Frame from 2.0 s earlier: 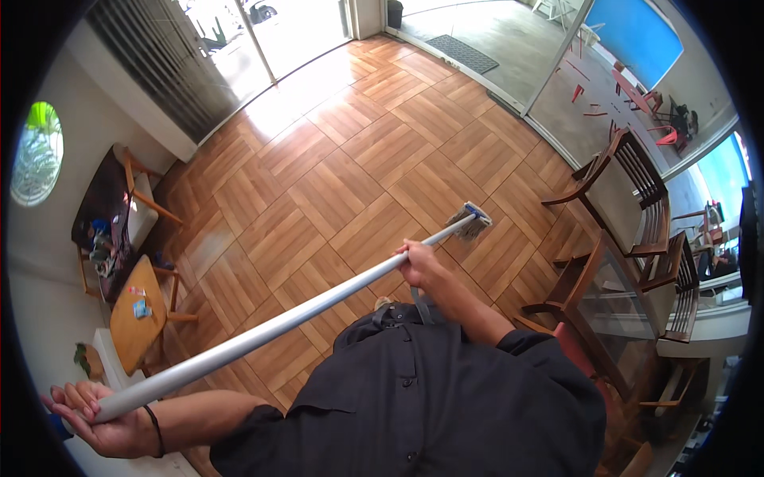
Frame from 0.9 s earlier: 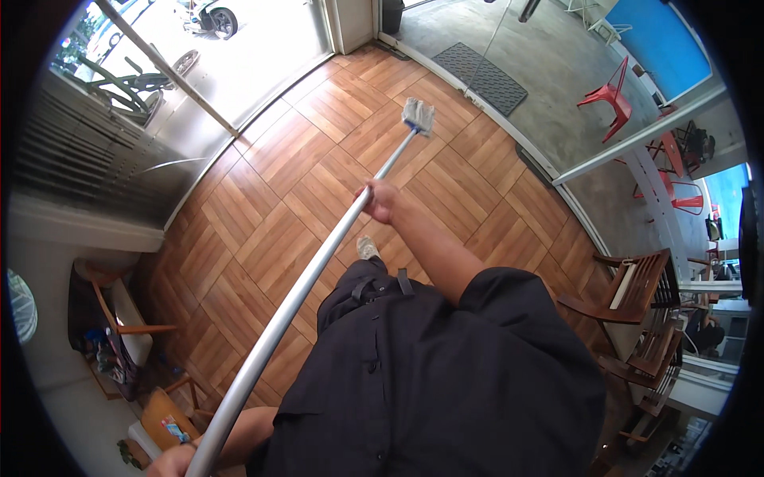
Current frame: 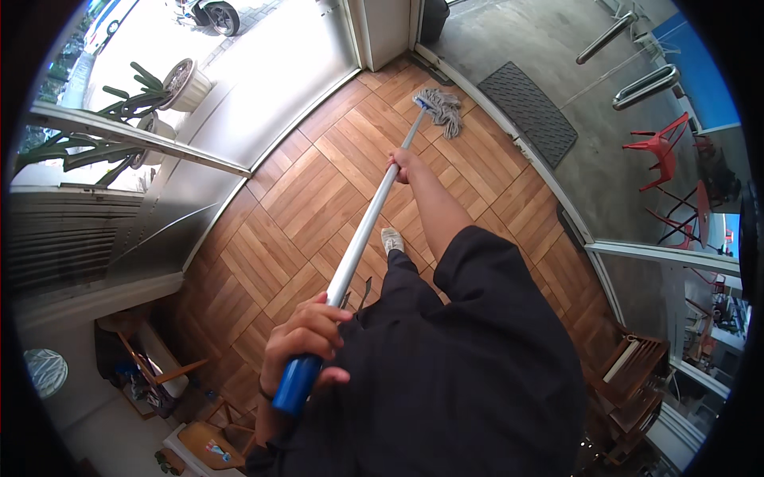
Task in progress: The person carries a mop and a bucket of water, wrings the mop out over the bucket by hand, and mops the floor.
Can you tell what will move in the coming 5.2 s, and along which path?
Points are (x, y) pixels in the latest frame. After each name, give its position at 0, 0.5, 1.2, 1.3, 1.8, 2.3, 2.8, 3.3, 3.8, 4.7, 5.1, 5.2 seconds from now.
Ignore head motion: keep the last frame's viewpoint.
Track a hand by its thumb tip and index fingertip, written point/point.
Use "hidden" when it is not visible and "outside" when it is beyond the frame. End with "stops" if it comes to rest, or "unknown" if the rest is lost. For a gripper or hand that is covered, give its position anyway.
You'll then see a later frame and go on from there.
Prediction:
string mop with silver handle: (387, 182) (298, 264) (270, 284) (250, 297) (239, 290) (278, 188) (252, 179) (308, 130) (206, 232) (281, 159) (195, 221) (168, 261)
left hand: (360, 380)/(335, 356) (176, 463)/(170, 449) (217, 384)/(213, 376) (186, 406)/(187, 395) (173, 464)/(165, 448) (208, 285)/(199, 291) (103, 395)/(108, 383) (265, 202)/(252, 207) (99, 422)/(100, 411) (233, 228)/(222, 229) (116, 344)/(113, 345) (101, 405)/(96, 399)
right hand: (387, 148)/(390, 152) (310, 241)/(312, 247) (293, 268)/(295, 246) (270, 273)/(282, 264) (236, 309)/(253, 306) (292, 177)/(308, 175) (234, 236)/(253, 231) (324, 125)/(335, 123) (213, 269)/(227, 261) (308, 147)/(317, 136) (236, 203)/(244, 200) (202, 251)/(213, 245)

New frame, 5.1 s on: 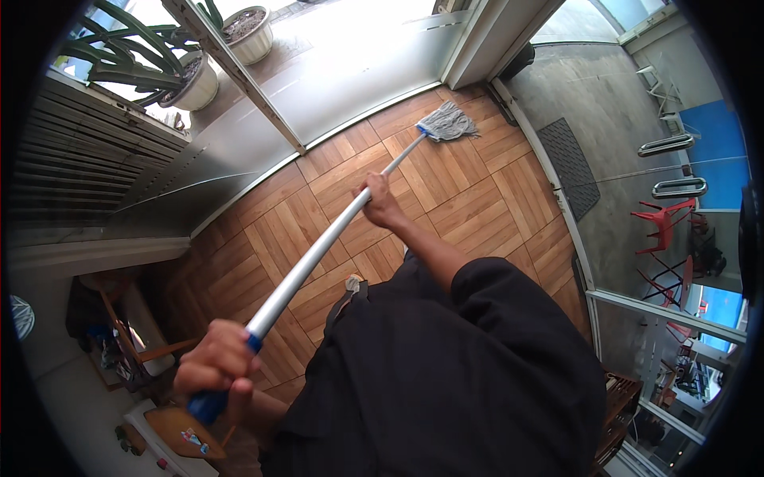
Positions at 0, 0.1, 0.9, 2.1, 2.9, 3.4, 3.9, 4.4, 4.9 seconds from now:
string mop with silver handle: (358, 203) (310, 247) (395, 161) (215, 386) (439, 177) (398, 207) (195, 388) (191, 404) (262, 351)
left hand: (251, 391)/(226, 386) outside (374, 310)/(326, 280) unknown
right hand: (351, 188)/(362, 188) (302, 235)/(318, 230) (388, 157)/(403, 156) (238, 376)/(242, 365) (411, 173)/(427, 177) (399, 172)/(412, 180) (211, 353)/(221, 346) (208, 391)/(211, 378) (270, 335)/(283, 323)

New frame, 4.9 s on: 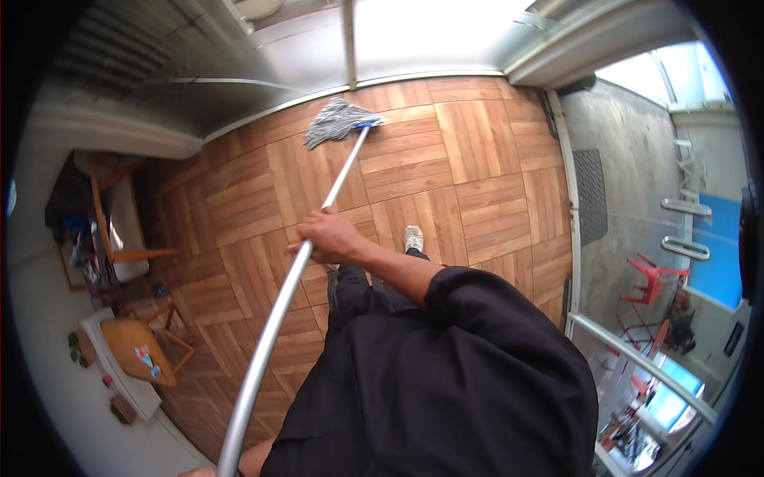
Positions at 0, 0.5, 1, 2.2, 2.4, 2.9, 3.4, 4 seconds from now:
string mop with silver handle: (303, 254) (541, 182) (419, 198) (269, 341) (367, 296) (556, 208) (456, 218) (222, 380)
left hand: outside (547, 280)/(540, 273) (361, 453)/(323, 450) unknown
right hand: (293, 248)/(312, 238) (513, 164)/(522, 170) (396, 166)/(413, 173) (272, 322)/(277, 308) (328, 285)/(347, 271) (526, 184)/(532, 190) (432, 175)/(446, 183) (230, 346)/(239, 335)

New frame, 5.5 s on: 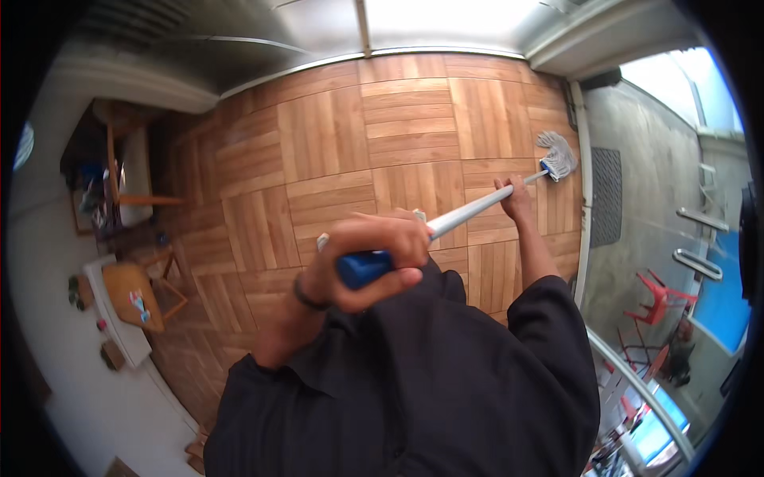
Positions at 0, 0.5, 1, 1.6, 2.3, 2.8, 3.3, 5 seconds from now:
string mop with silver handle: (498, 196) (199, 275) (166, 335) (131, 259) (102, 237) (143, 305) (148, 300) (208, 315)
left hand: (419, 278)/(402, 276) (134, 469)/(128, 456) outside (128, 388)/(124, 383) unknown
right hand: (497, 178)/(507, 185) (240, 229)/(248, 226) (199, 312)/(202, 302) (168, 246)/(170, 242) (137, 247)/(139, 241) (147, 302)/(149, 298) (181, 287)/(185, 281) (225, 294)/(231, 286)

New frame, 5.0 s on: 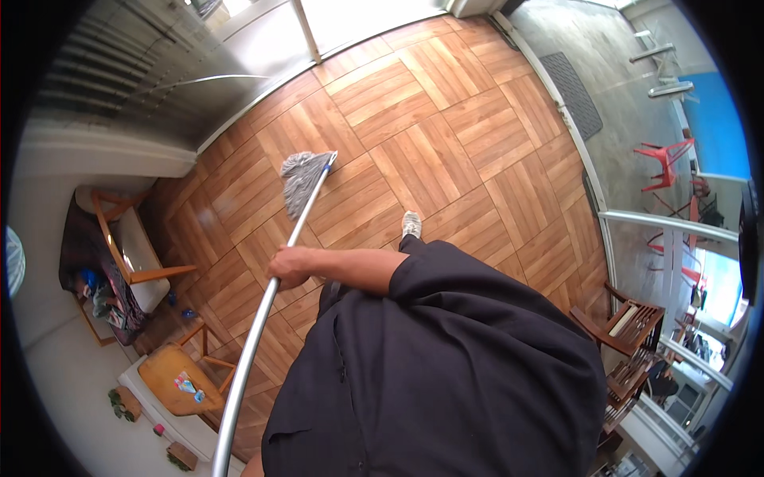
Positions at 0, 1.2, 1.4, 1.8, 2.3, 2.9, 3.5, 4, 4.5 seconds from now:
string mop with silver handle: (271, 291) (410, 218) (384, 245) (503, 148) (510, 119) (442, 178) (527, 134) (384, 196) (420, 181)
right hand: (278, 290)/(282, 281) (360, 202)/(377, 205) (340, 236)/(360, 238) (459, 141)/(466, 146) (478, 118)/(485, 118) (400, 189)/(407, 190) (513, 138)/(518, 127) (359, 206)/(374, 202) (405, 186)/(404, 186)

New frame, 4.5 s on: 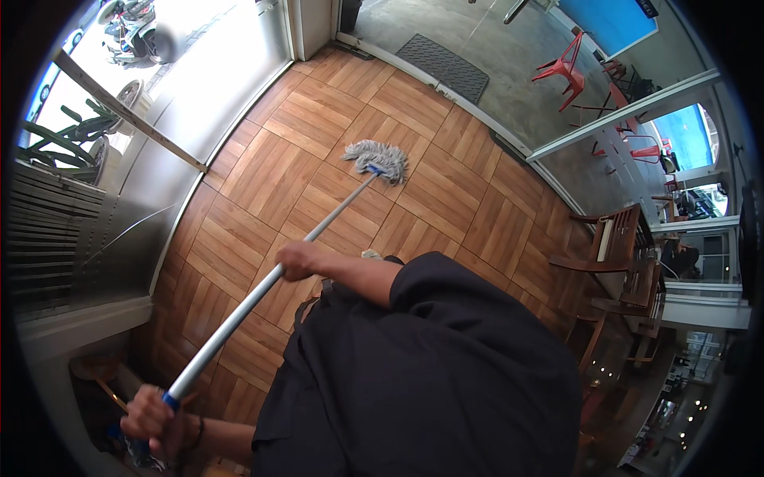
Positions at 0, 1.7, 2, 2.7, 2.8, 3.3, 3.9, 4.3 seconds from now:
string mop with silver handle: (273, 275) (311, 467) (349, 442) (473, 201) (475, 209) (377, 378) outside outside
right hand: (289, 269)/(290, 268) (316, 464)/(310, 456) (340, 428)/(338, 419) (434, 186)/(441, 188) (442, 189)/(451, 191) (355, 321)/(366, 315) outside outside

